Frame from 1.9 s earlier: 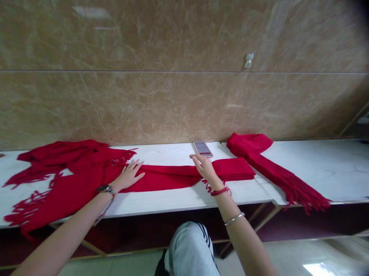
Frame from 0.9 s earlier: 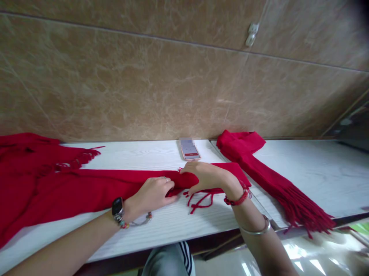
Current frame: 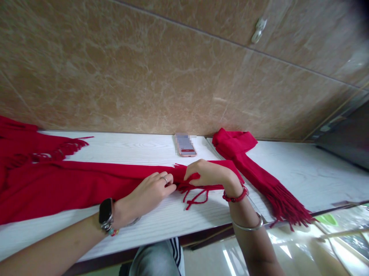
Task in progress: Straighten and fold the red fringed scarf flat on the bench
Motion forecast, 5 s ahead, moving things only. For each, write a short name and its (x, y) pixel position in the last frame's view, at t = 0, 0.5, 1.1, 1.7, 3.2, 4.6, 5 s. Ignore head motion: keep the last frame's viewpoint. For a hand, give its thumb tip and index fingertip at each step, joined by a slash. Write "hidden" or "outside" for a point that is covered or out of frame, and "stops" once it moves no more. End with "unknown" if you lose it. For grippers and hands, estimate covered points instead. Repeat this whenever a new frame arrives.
red fringed scarf: (89, 184) (86, 184) (89, 185) (90, 192) (95, 189) (91, 193) (80, 197)
left hand: (166, 188)/(172, 190) (164, 183)/(172, 179) (160, 178)/(170, 181) (173, 191)/(180, 183) (169, 180)/(177, 176) (168, 186)/(176, 185) (173, 196)/(177, 190)
right hand: (192, 181)/(185, 186) (207, 184)/(195, 174) (208, 180)/(201, 173) (213, 183)/(207, 174) (222, 183)/(214, 178) (203, 185)/(198, 183) (200, 189)/(197, 189)

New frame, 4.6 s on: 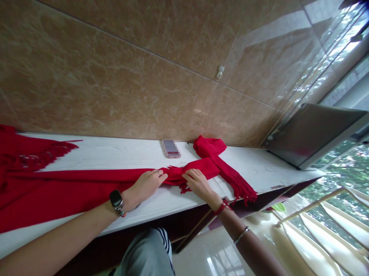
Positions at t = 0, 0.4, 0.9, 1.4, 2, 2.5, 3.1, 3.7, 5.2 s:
red fringed scarf: (89, 189) (81, 190) (82, 189) (80, 191) (79, 192) (77, 190) (79, 191) (79, 192) (86, 199)
left hand: (159, 181)/(165, 180) (163, 188)/(166, 183) (164, 172)/(161, 174) (169, 181)/(170, 174) (164, 179)/(177, 175) unknown
right hand: (186, 179)/(182, 178) (184, 182)/(182, 182) (184, 180)/(183, 182) (186, 179)/(182, 181) (184, 178)/(181, 179) (185, 180)/(178, 178) (188, 176)/(184, 176) (187, 176)/(184, 175) (171, 188)/(157, 177)

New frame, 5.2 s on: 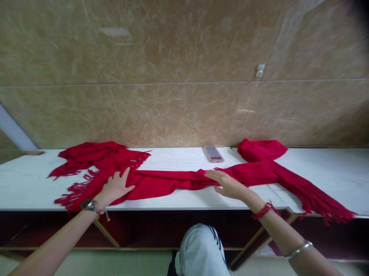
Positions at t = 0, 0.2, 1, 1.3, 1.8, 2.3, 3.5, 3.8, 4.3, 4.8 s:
right hand: (217, 185)/(204, 175) (195, 189)/(186, 176) (195, 187)/(191, 181) (196, 184)/(192, 179) (201, 180)/(196, 179) (202, 177)/(198, 175) (207, 187)/(200, 184) (207, 186)/(202, 185) (207, 186)/(201, 184) (204, 187)/(199, 181)

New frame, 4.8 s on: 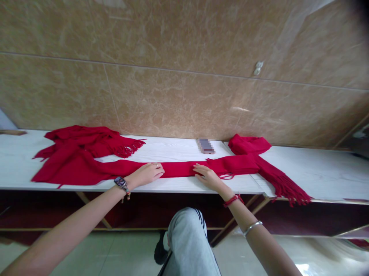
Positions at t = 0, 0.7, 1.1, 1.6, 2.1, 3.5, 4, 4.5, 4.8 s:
red fringed scarf: (157, 169) (154, 170) (152, 169) stops
right hand: (196, 174)/(191, 169) (215, 167)/(213, 160) (192, 172)/(188, 164) (235, 163)/(230, 158) unknown

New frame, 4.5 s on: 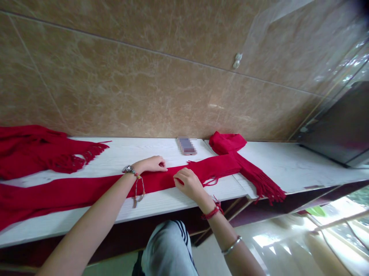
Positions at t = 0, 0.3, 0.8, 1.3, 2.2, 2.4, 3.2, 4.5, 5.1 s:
red fringed scarf: (112, 186) (114, 186) (113, 187) (113, 187) (112, 187) (113, 187) (145, 181) (149, 180) (148, 180)
left hand: (165, 171)/(163, 172) (166, 170)/(166, 170) (167, 171)/(165, 172) (167, 170)/(165, 172) (175, 166)/(171, 168) (183, 159)/(181, 160) (228, 141)/(228, 141) (209, 162)/(214, 156) (211, 168)/(215, 162)
right hand: (176, 178)/(173, 180) (188, 185)/(185, 184) (182, 182)/(181, 184) (182, 181)/(182, 184) (187, 174)/(185, 176) (194, 167)/(191, 168) (243, 151)/(233, 146) (236, 159)/(229, 154) (239, 164)/(230, 159)

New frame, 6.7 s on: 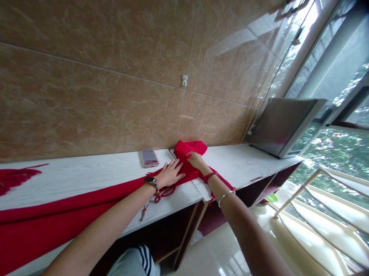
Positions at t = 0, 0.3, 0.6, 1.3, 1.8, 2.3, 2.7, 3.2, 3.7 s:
red fringed scarf: (95, 204) (95, 204) (96, 203) (97, 203) (97, 203) (101, 204) (104, 206) (106, 207) (109, 207)
left hand: (185, 174)/(183, 164) (186, 176)/(184, 167) (185, 178)/(184, 169) (181, 174)/(182, 167) (180, 168)/(178, 160) (129, 190)/(128, 176) (60, 226)/(66, 202) outside outside

